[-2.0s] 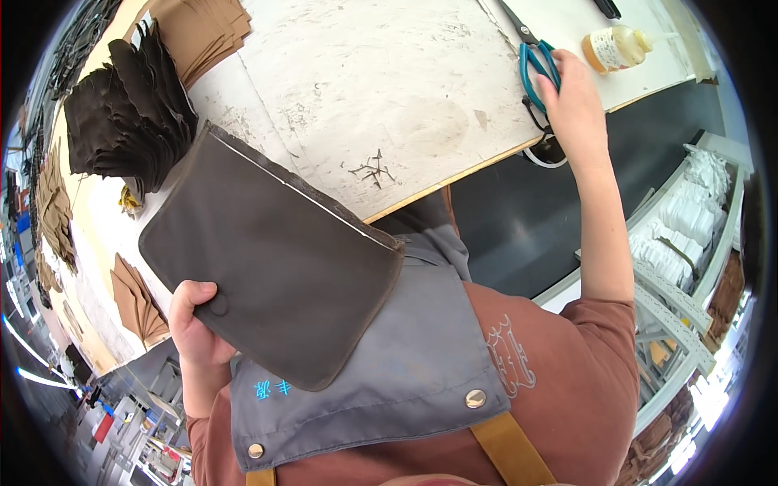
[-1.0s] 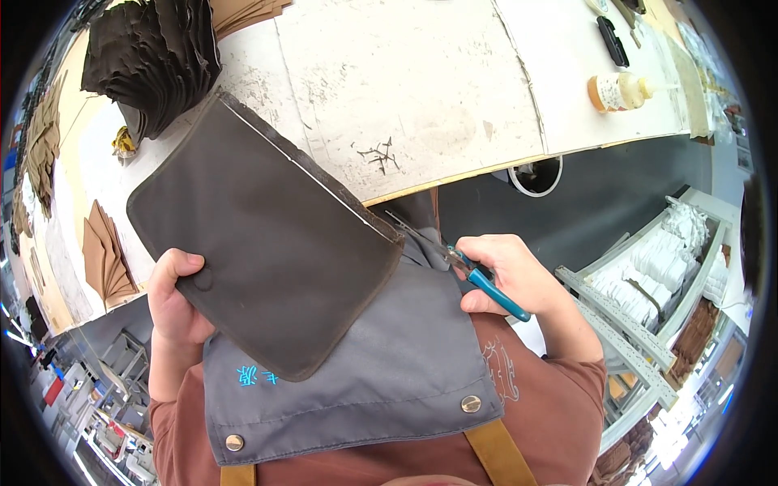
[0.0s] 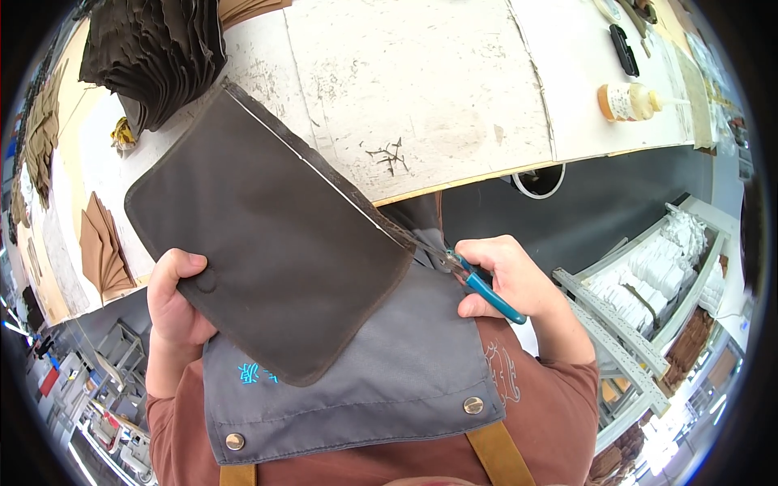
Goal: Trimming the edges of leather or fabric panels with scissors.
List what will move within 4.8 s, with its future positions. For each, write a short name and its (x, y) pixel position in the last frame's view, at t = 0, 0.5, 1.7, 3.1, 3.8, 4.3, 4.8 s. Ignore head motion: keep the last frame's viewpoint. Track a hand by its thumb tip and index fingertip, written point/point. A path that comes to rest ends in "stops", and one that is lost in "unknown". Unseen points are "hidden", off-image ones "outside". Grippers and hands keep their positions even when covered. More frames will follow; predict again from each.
teal-handled scissors: (457, 269) (460, 268) (468, 258) (464, 263) (464, 262) (464, 260) (460, 252)
left hand: (189, 258)/(224, 232) (188, 257)/(226, 236) (196, 250)/(233, 247) (203, 249)/(242, 233) (202, 250)/(244, 239) (199, 251)/(241, 232) (206, 253)/(244, 233)
right hand: (448, 319)/(482, 276) (448, 319)/(476, 271) (445, 310)/(487, 260) (450, 305)/(485, 276) (449, 303)/(493, 273) (448, 302)/(492, 273) (444, 296)/(488, 263)

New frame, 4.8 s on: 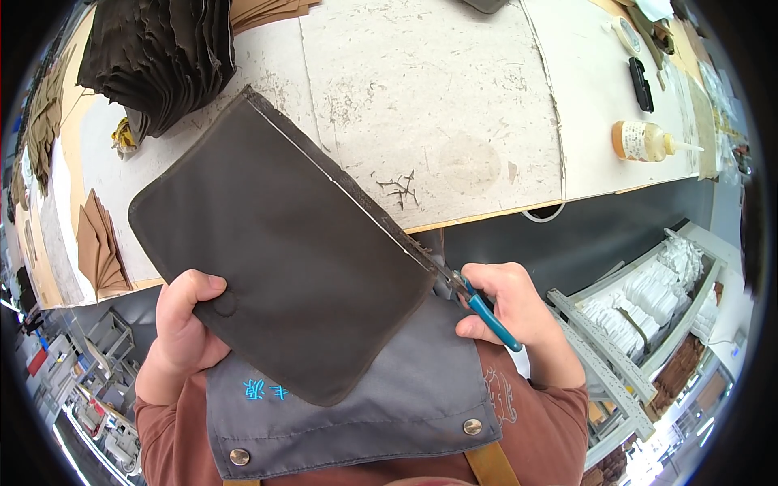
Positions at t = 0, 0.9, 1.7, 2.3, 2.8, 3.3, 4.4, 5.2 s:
dark brown fabric panel: (277, 249) (276, 245) (283, 241) (287, 240) (293, 240) hidden (299, 237) (296, 232)
teal-handled scissors: (463, 289) (464, 287) (464, 282) (465, 281) (462, 277) (461, 276) (461, 269) (461, 264)
left hand: (210, 278)/(249, 259) (211, 279)/(248, 253) (211, 276)/(256, 251) (214, 278)/(259, 254) (229, 280)/(265, 256) unknown
right hand: (444, 333)/(489, 301) (447, 334)/(492, 301) (441, 324)/(488, 296) (442, 323)/(485, 291) (435, 317)/(475, 286) (433, 313)/(474, 290) (431, 306)/(474, 282) (429, 300)/(476, 282)

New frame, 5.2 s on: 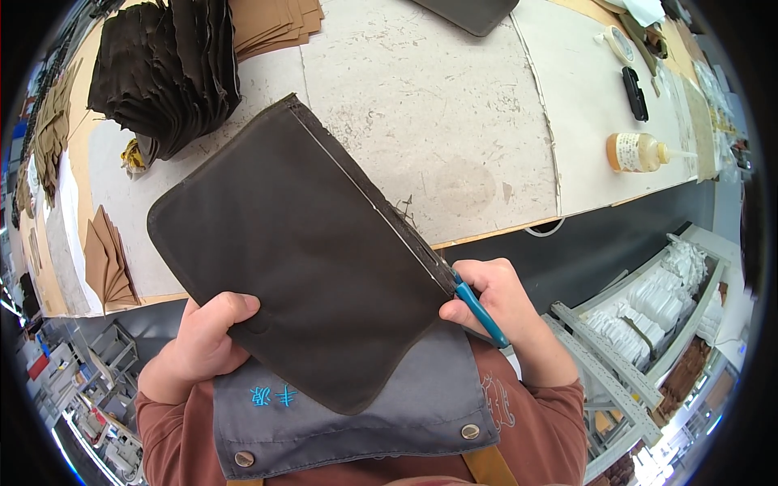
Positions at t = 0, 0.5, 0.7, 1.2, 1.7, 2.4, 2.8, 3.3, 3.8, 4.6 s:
dark brown fabric panel: (300, 255) (306, 256) (307, 257) (306, 256) (308, 256) (308, 254) (316, 257) stops
teal-handled scissors: (457, 283) (456, 273) (454, 274) (452, 270) (451, 274) (449, 274) (453, 260) (455, 260) (453, 262) (450, 254)
left hand: (243, 301)/(280, 269) (254, 306)/(289, 269) (260, 306)/(295, 271) (261, 305)/(296, 266) (261, 307)/(294, 267) (260, 310)/(293, 267) (270, 311)/(305, 269) (272, 314)/(304, 276) (274, 315)/(308, 286) (271, 308)/(303, 274)
right hand: (427, 317)/(472, 300) (429, 311)/(454, 278) (426, 310)/(452, 278) (420, 306)/(452, 281) (420, 307)/(458, 289) (421, 305)/(461, 295) (422, 298)/(454, 272) (422, 290)/(460, 276) (421, 292)/(462, 279) (419, 283)/(458, 275)

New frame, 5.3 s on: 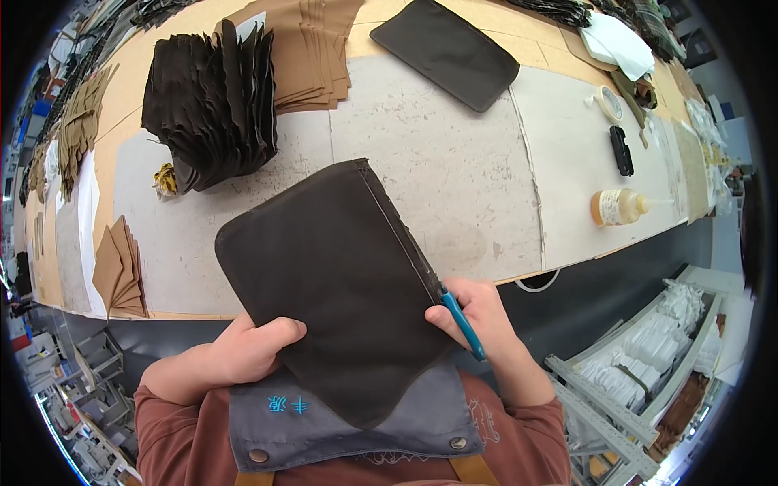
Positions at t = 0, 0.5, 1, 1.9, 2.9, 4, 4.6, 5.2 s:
teal-handled scissors: (444, 294) (441, 284) (442, 284) (437, 271) (439, 267) (437, 267) (436, 268) (432, 249)
right hand: (417, 316)/(454, 313) (415, 306)/(453, 304) (417, 303)/(450, 306) (410, 287)/(443, 291) (411, 285)/(442, 279) (409, 285)/(442, 289) (409, 286)/(440, 292) (402, 270)/(438, 272)

